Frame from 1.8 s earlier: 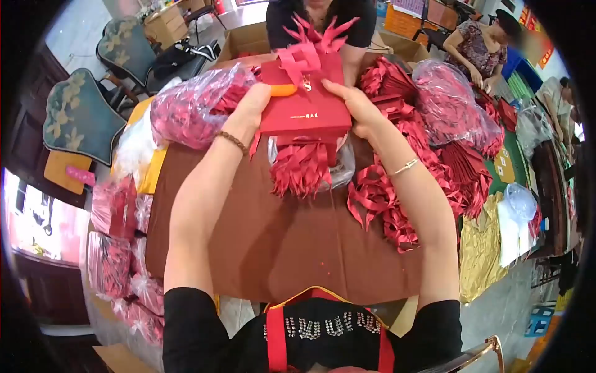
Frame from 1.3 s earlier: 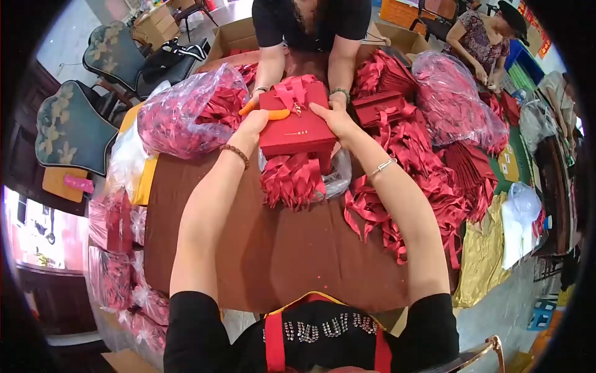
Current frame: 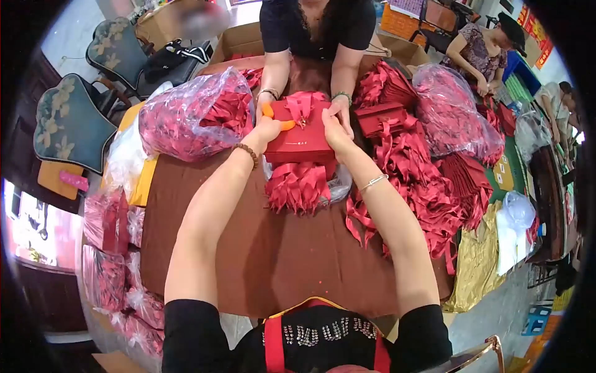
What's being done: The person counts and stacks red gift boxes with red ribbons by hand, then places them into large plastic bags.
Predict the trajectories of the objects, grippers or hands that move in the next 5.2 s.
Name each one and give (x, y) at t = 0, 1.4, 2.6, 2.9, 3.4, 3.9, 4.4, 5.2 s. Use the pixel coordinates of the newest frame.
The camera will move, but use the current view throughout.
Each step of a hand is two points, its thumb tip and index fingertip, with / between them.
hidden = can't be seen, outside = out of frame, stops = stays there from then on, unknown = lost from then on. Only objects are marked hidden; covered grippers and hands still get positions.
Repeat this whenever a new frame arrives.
stack of red gift bags with ribbons: (299, 131) (278, 148) stops
stack of red gift bags with ribbons: (382, 121) (382, 121) (398, 140) (398, 159) (398, 166) (419, 211) (251, 297) (270, 241)
left hand: (282, 123)/(280, 117) (381, 103)/(369, 105) (391, 160)/(375, 108) (392, 173)/(399, 112) (388, 175)/(394, 149) (385, 241)/(410, 112) (233, 270)/(255, 247) (252, 247)/(251, 228)
right hand: (325, 106)/(331, 106) (439, 124)/(435, 122) (406, 163)/(418, 131) (408, 185)/(418, 144) (400, 186)/(421, 151) (472, 178)/(472, 155) (298, 287)/(291, 300) (288, 286)/(289, 206)

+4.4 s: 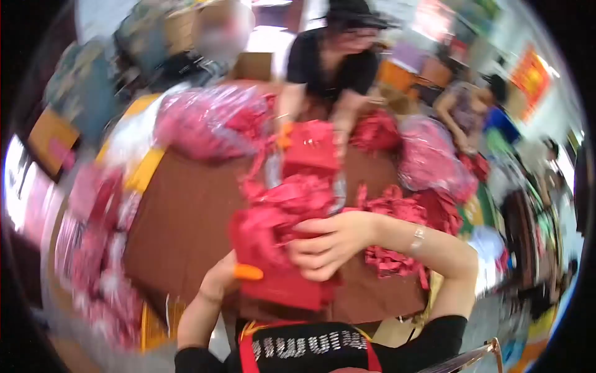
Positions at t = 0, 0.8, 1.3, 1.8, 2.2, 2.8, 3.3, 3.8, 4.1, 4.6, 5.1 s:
stack of red gift bags with ribbons: (281, 256) (297, 217) (262, 215) (273, 211) (292, 212) (288, 210) (290, 215) (288, 208) (297, 208) (299, 211) (301, 213)
left hand: (272, 226)/(288, 216) (271, 224)/(272, 208) (203, 231)/(209, 220) (228, 166)/(257, 161) (231, 167)/(251, 155) (265, 251)/(251, 199) (269, 233)/(257, 171) (280, 235)/(269, 174) (282, 237)/(265, 178) (277, 235)/(290, 205) (274, 240)/(285, 216)
right hand: (336, 244)/(331, 253) (315, 252)/(329, 185) (304, 232)/(301, 197) (300, 240)/(318, 184) (301, 247)/(323, 194) (301, 246)/(321, 191) (303, 241)/(315, 200) (306, 245)/(321, 193) (336, 212)/(325, 191) (332, 205)/(324, 191) (338, 201)/(330, 188)

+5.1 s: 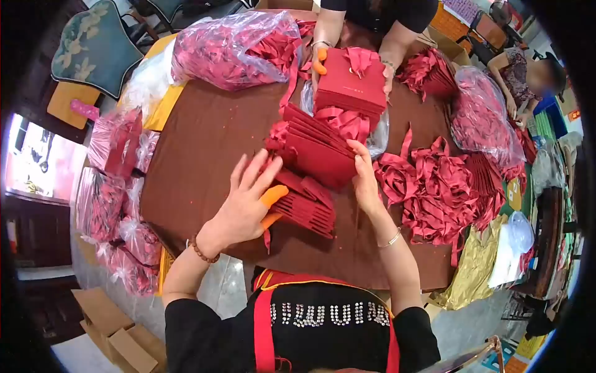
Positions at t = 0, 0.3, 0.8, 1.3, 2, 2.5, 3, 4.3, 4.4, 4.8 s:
stack of red gift bags with ribbons: (307, 175) (310, 173) (309, 167) (315, 174) (315, 168) (316, 186) (314, 183) (311, 193) stops
left hand: (277, 208)/(287, 180) (282, 213)/(290, 189) (291, 201)/(305, 163) (292, 192)/(306, 141) (291, 198)/(298, 171) (295, 200)/(304, 159) (296, 213)/(306, 153) (252, 160)/(296, 143) (248, 198)/(283, 147) (297, 242)/(282, 162)
right hand: (355, 159)/(345, 143) (347, 166)/(336, 147) (346, 164)/(334, 147) (364, 159)/(336, 147) (355, 153)/(351, 143) (345, 183)/(333, 172) (352, 172)/(343, 159) (328, 218)/(352, 176) (329, 216)/(352, 177) (324, 225)/(342, 178)

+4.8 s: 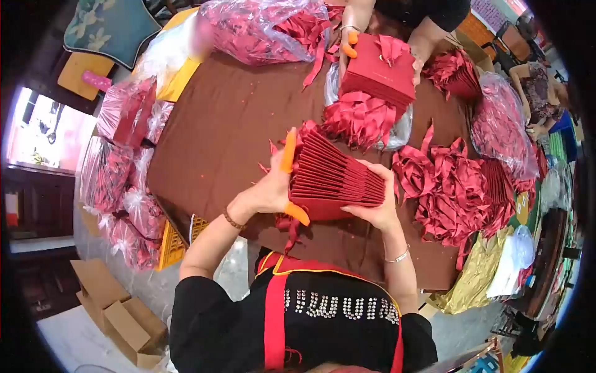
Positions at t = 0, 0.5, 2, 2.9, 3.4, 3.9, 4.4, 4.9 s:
stack of red gift bags with ribbons: (331, 179) (344, 176) (378, 142) (345, 169) (333, 186) (343, 192) (326, 188) (319, 178)
left hand: (314, 226)/(307, 141) (316, 192)/(312, 125) (316, 190)/(325, 167) (285, 131)/(285, 118) (323, 201)/(344, 140) (322, 202)/(336, 167) (318, 202)/(333, 153) (291, 184)/(311, 137)
right hand: (344, 212)/(368, 165) (350, 194)/(381, 155) (405, 138)/(428, 111) (370, 168)/(391, 156) (342, 198)/(367, 174) (351, 215)/(372, 160) (343, 199)/(355, 180) (340, 191)/(345, 167)

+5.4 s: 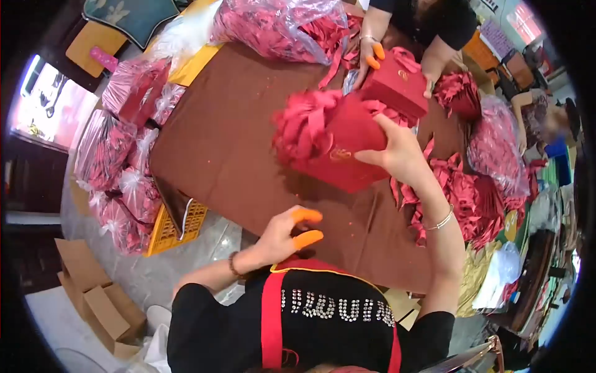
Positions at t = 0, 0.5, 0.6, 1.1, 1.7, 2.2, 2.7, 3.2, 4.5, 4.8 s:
stack of red gift bags with ribbons: (343, 145) (324, 140) (322, 136) (318, 145) (301, 158) (320, 135) (358, 138) (368, 178) (384, 192) (385, 190)
left hand: (301, 213)/(302, 198) (289, 152)/(299, 123) (295, 148)/(303, 115) (298, 148)/(300, 131) (260, 150)/(282, 142) (300, 133)/(303, 125) (323, 121)/(321, 88) (374, 185)/(392, 143) (369, 191)/(391, 169) (374, 208)/(396, 177)
right hand: (359, 164)/(364, 136) (340, 158)/(348, 128) (337, 161)/(347, 136) (335, 161)/(350, 125) (317, 159)/(333, 132) (326, 147)/(324, 131) (368, 129)/(370, 110) (366, 174)/(361, 157) (393, 207)/(414, 182) (385, 213)/(407, 187)

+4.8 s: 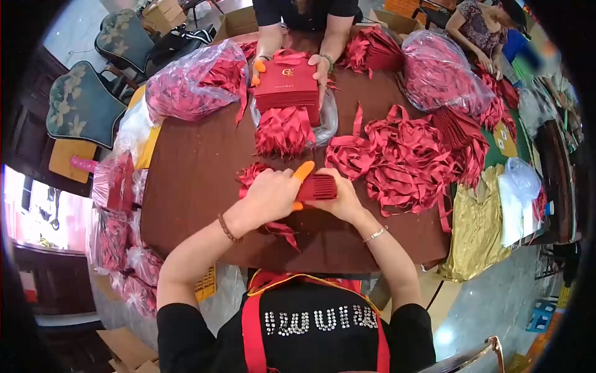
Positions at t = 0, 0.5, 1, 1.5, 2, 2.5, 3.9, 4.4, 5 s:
stack of red gift bags with ribbons: (300, 189) (274, 180) (276, 195) (272, 205) (257, 190) (247, 147) (294, 64) (282, 65) (291, 68)
left hand: (298, 209)/(305, 173) (251, 195)/(242, 148) (263, 210)/(256, 184) (264, 213)/(258, 197) (251, 192)/(240, 166) (231, 158)/(233, 141) (266, 63)/(270, 60) (264, 69)/(269, 67) (261, 72)/(269, 73)
right hand: (312, 209)/(319, 176) (291, 205)/(332, 134) (286, 212)/(302, 174) (280, 212)/(290, 181) (265, 189)/(282, 154) (256, 155)/(275, 123) (309, 54)/(323, 70) (306, 60)/(316, 72) (309, 67)/(312, 81)

